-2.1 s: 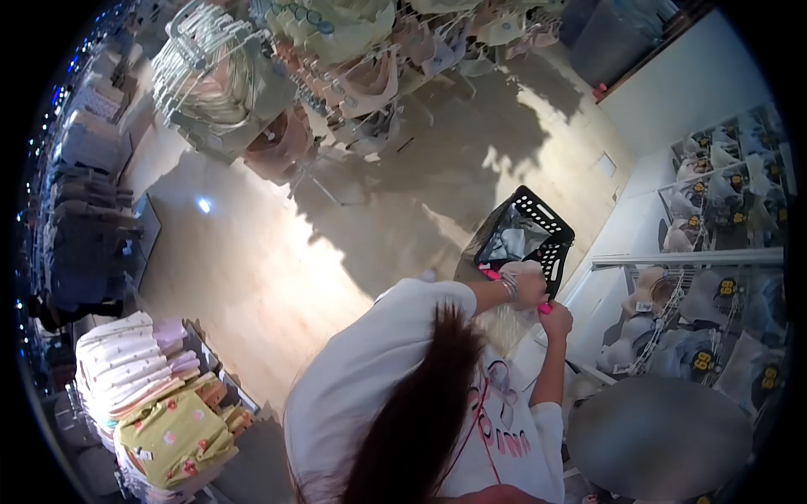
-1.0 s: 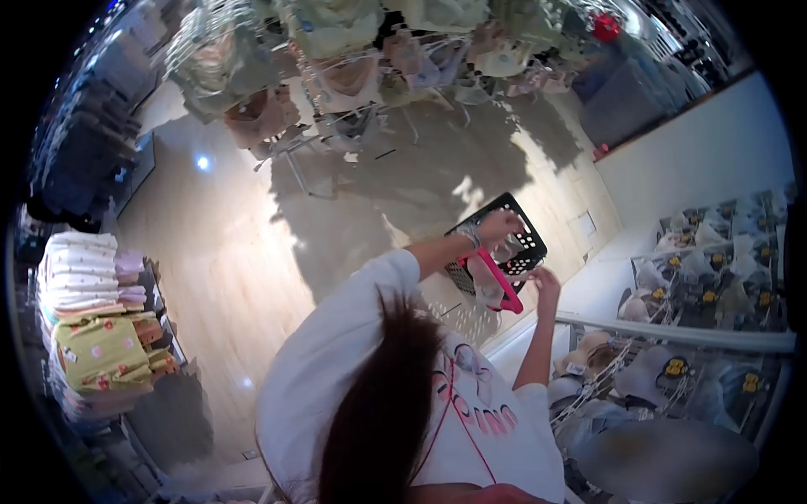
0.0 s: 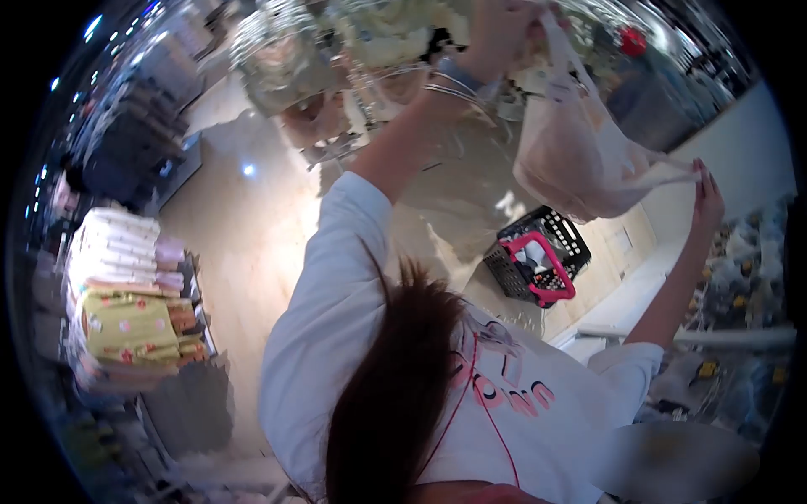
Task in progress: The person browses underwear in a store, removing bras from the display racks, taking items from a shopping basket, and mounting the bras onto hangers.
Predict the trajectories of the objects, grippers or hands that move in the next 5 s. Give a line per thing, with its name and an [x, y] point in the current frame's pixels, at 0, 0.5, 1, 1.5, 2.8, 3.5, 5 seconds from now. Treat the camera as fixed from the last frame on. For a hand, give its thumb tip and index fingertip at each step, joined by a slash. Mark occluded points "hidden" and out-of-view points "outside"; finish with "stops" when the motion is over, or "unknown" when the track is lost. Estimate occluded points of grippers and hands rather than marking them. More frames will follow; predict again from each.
black shopping basket with pink handle: [538, 257] [538, 257] [538, 257] [538, 257] [538, 257] [542, 252] [602, 204]
pale peach bra: [583, 164] [473, 126] [361, 151] [319, 128] [575, 228] [548, 257] [630, 187]
left hand: [540, 4]/outside [383, 63]/[390, 60] [273, 128]/[279, 125] [229, 114]/[235, 111] [538, 159]/[540, 161] [569, 237]/[562, 236] [637, 174]/[632, 173]
right hand: [706, 171]/[701, 162] [595, 97]/[592, 91] [443, 86]/[443, 85] [418, 50]/[417, 49] [637, 252]/[635, 248] [577, 259]/[577, 261] [644, 193]/[643, 195]

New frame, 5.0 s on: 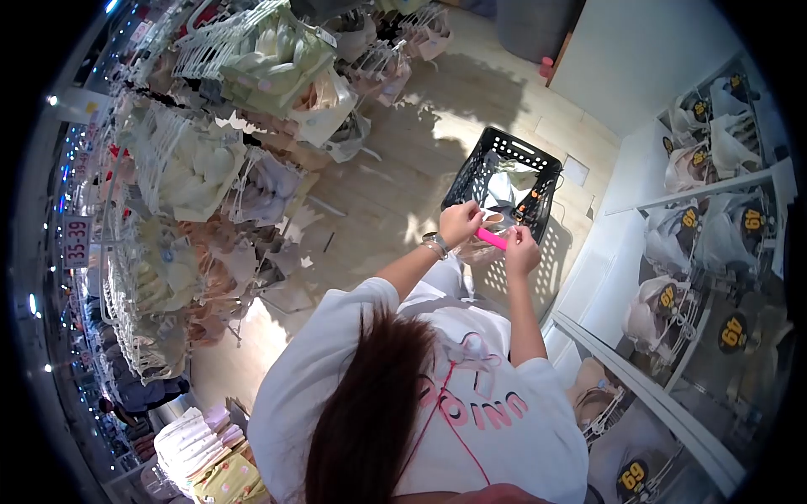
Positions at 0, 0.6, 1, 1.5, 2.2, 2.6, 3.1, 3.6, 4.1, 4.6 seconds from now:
black shopping basket with pink handle: [503, 192] [514, 165] [519, 161] stops
pale peach bra: [479, 246] [497, 184] [510, 130] [484, 122] [482, 130] [483, 131] [482, 128] [479, 137] stops
light blue-grey bra: hidden hidden hidden hidden [506, 132] [506, 132] [506, 132] [506, 132] [511, 137] [484, 136]
left hand: [483, 213]/[477, 215] [507, 173]/[502, 178] [469, 105]/[472, 110] [440, 76]/[440, 82] [475, 141]/[476, 144] [479, 129]/[472, 145] [491, 132]/[470, 121] [489, 131]/[482, 124] [489, 134]/[481, 128] [455, 100]/[452, 116]
right hand: [513, 229]/[514, 232] [536, 192]/[538, 193] [569, 143]/[568, 144] [545, 106]/[545, 107] [482, 144]/[482, 145] [486, 140]/[482, 143] [479, 150]/[477, 147] [506, 167]/[520, 173] [518, 155]/[520, 156] [447, 128]/[451, 127]

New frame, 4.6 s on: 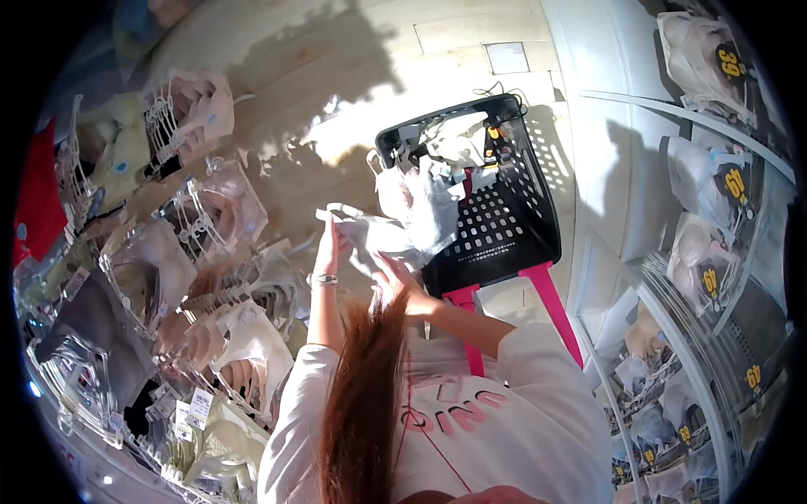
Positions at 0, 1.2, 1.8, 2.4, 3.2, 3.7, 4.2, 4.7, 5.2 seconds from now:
light blue-grey bra: [414, 229] [399, 231] [398, 261] hidden hidden hidden hidden hidden hidden
pale green bra: [456, 139] [464, 199] [436, 324] [415, 231] [420, 207] [413, 235] [425, 343] [437, 455] outside
cream seamless bra: hidden hidden hidden hidden [455, 198] [543, 267] [468, 497] [454, 490] outside
left hand: [331, 215]/[348, 220] [421, 202]/[377, 196] [433, 318]/[436, 307] [424, 241]/[389, 216] [424, 232]/[396, 214] [431, 236]/[394, 221] [433, 365]/[466, 401] [433, 439]/[468, 424] outside
right hand: [375, 288]/[374, 275] [482, 230]/[480, 225] [468, 305]/[472, 298] [437, 255]/[436, 241] [459, 194]/[460, 193] [572, 275]/[568, 259] [523, 503]/[510, 485] outside outside

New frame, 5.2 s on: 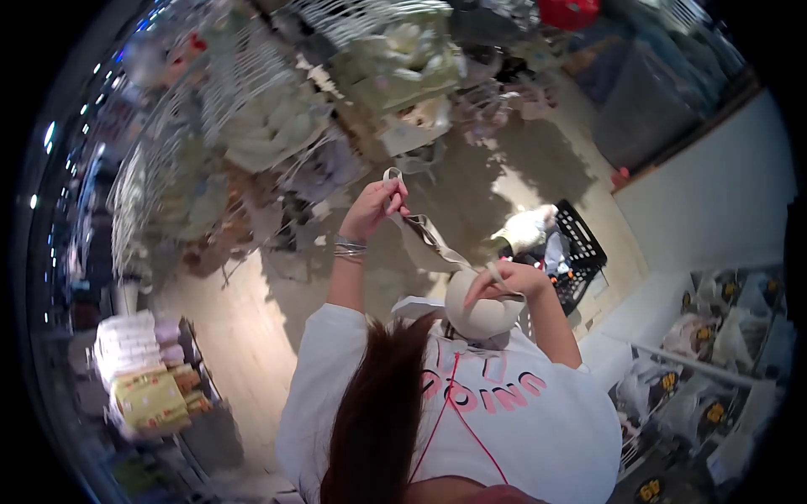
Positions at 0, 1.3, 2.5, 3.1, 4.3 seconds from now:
cream seamless bra: [469, 292] [253, 343] [236, 308] [229, 324] [193, 328]
white plastic hanger: hidden hidden hidden [221, 324] [179, 319]
left hand: [392, 179]/[404, 195] [240, 365]/[244, 361] [235, 326]/[235, 325] [210, 328]/[212, 329] [189, 320]/[189, 317]
right hand: [486, 298]/[471, 303] [250, 310]/[253, 309] [244, 279]/[246, 276] [241, 313]/[245, 310] [181, 319]/[184, 317]

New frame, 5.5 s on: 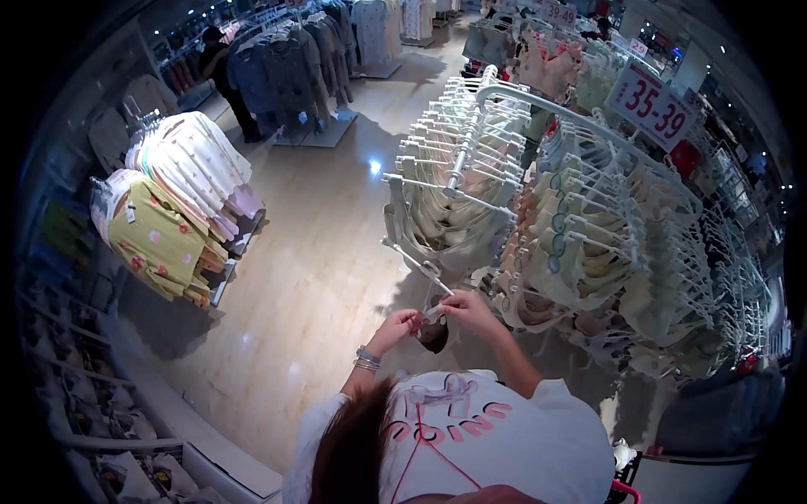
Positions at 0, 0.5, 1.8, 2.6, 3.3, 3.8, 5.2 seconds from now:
cream seamless bra: [432, 333] [416, 321] [411, 330] [414, 315] [401, 324] [393, 329] [399, 318]
white plastic hanger: [420, 267] [421, 268] [399, 291] [419, 272] [401, 275] [391, 298] [394, 296]
left hand: [419, 316]/[425, 323] [410, 269]/[415, 274] [394, 290]/[399, 294] [391, 288]/[392, 284] [379, 285]/[382, 282] [378, 286]/[380, 288] [368, 285]/[373, 288]
right hand: [441, 311]/[440, 310] [434, 307]/[433, 305] [422, 329]/[420, 327] [432, 313]/[435, 311] [422, 318]/[425, 314] [414, 333]/[416, 329] [424, 330]/[425, 328]

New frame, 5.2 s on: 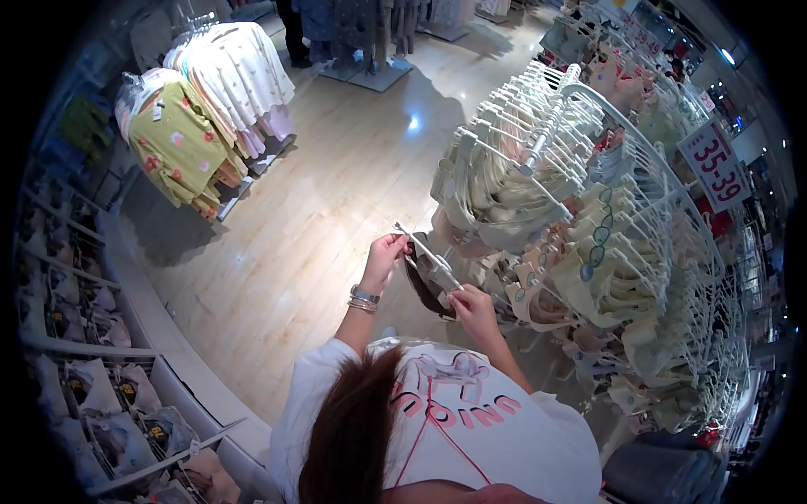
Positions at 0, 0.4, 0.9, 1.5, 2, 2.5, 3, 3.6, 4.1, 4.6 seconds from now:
cream seamless bra: [429, 280] [416, 282] [443, 279] [457, 267] [450, 262] [458, 254] [454, 279] [463, 265] [450, 285] [450, 286]
white plastic hanger: [430, 256] [425, 256] [451, 262] [470, 217] [466, 203] [474, 216] [479, 228] [483, 241] [470, 243] [462, 246]
left hand: [404, 237]/[409, 241] [397, 232]/[399, 234] [430, 260]/[415, 257] [428, 216]/[412, 214] [422, 204]/[407, 204] [434, 214]/[418, 211] [435, 223]/[421, 223] [443, 240]/[430, 241] [437, 249]/[424, 250] [431, 252]/[421, 254]
right hand: [452, 299]/[453, 297] [451, 298]/[453, 295] [489, 275]/[484, 274] [523, 226]/[520, 213] [515, 213]/[512, 198] [518, 207]/[523, 196] [532, 244]/[513, 232] [513, 252]/[503, 247] [499, 252]/[486, 242] [494, 253]/[478, 243]

